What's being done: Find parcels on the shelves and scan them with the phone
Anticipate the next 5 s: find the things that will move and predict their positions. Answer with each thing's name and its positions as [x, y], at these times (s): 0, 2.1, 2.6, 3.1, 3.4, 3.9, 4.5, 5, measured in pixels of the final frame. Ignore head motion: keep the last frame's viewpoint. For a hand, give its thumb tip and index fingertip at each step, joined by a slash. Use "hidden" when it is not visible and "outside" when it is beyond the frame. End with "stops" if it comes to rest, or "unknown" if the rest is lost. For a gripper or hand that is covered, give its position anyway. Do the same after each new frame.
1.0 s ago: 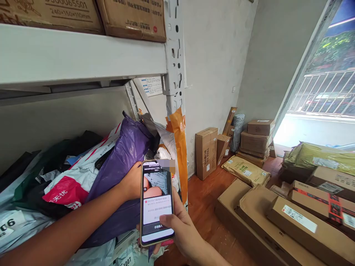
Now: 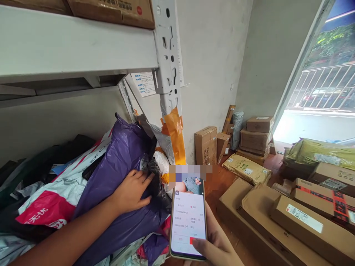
smartphone: [189, 216] hidden hidden hidden [192, 260] [167, 241] [166, 238] [171, 247]
large purple mailer bag: [121, 188] [113, 205] [108, 175] stops
black plastic mailer bag: [151, 166] [151, 188] [145, 198] [143, 201] [138, 199] [133, 199] [133, 197] [133, 196]
left hand: [150, 194]/[152, 175] [147, 158]/[139, 158] [135, 157]/[132, 160] [148, 180]/[151, 181] [150, 178]/[155, 174] [149, 181]/[156, 173] [149, 182]/[156, 174] [148, 179]/[155, 174]

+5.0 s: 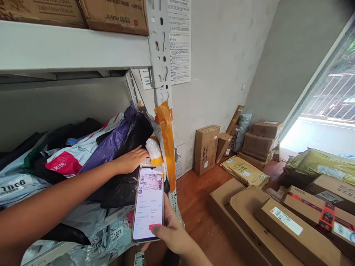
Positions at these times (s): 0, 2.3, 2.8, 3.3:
smartphone: [149, 205] [150, 193] [152, 193] [154, 194]
black plastic mailer bag: [126, 168] [132, 125] stops
white parcel with orange tape: [155, 155] hidden hidden [127, 170]
right hand: [150, 230]/[153, 188] [168, 189]/[155, 170] [172, 188]/[158, 170] [160, 213]/[158, 172]

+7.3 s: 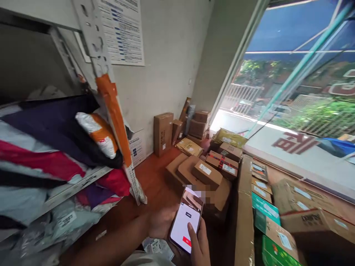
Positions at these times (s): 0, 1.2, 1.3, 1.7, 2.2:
smartphone: [186, 220] outside outside outside outside
left hand: [181, 203]/[199, 224] outside/[193, 252] outside/[197, 257] outside/[191, 243] outside/[182, 235]
right hand: [190, 223]/[192, 213] outside/[190, 259] outside/[191, 256] outside/[195, 253] outside/[193, 256]

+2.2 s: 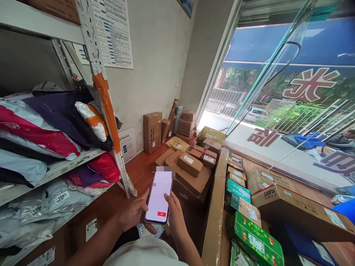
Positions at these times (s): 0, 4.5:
left hand: [148, 209]/[157, 185] [79, 185]/[77, 187]

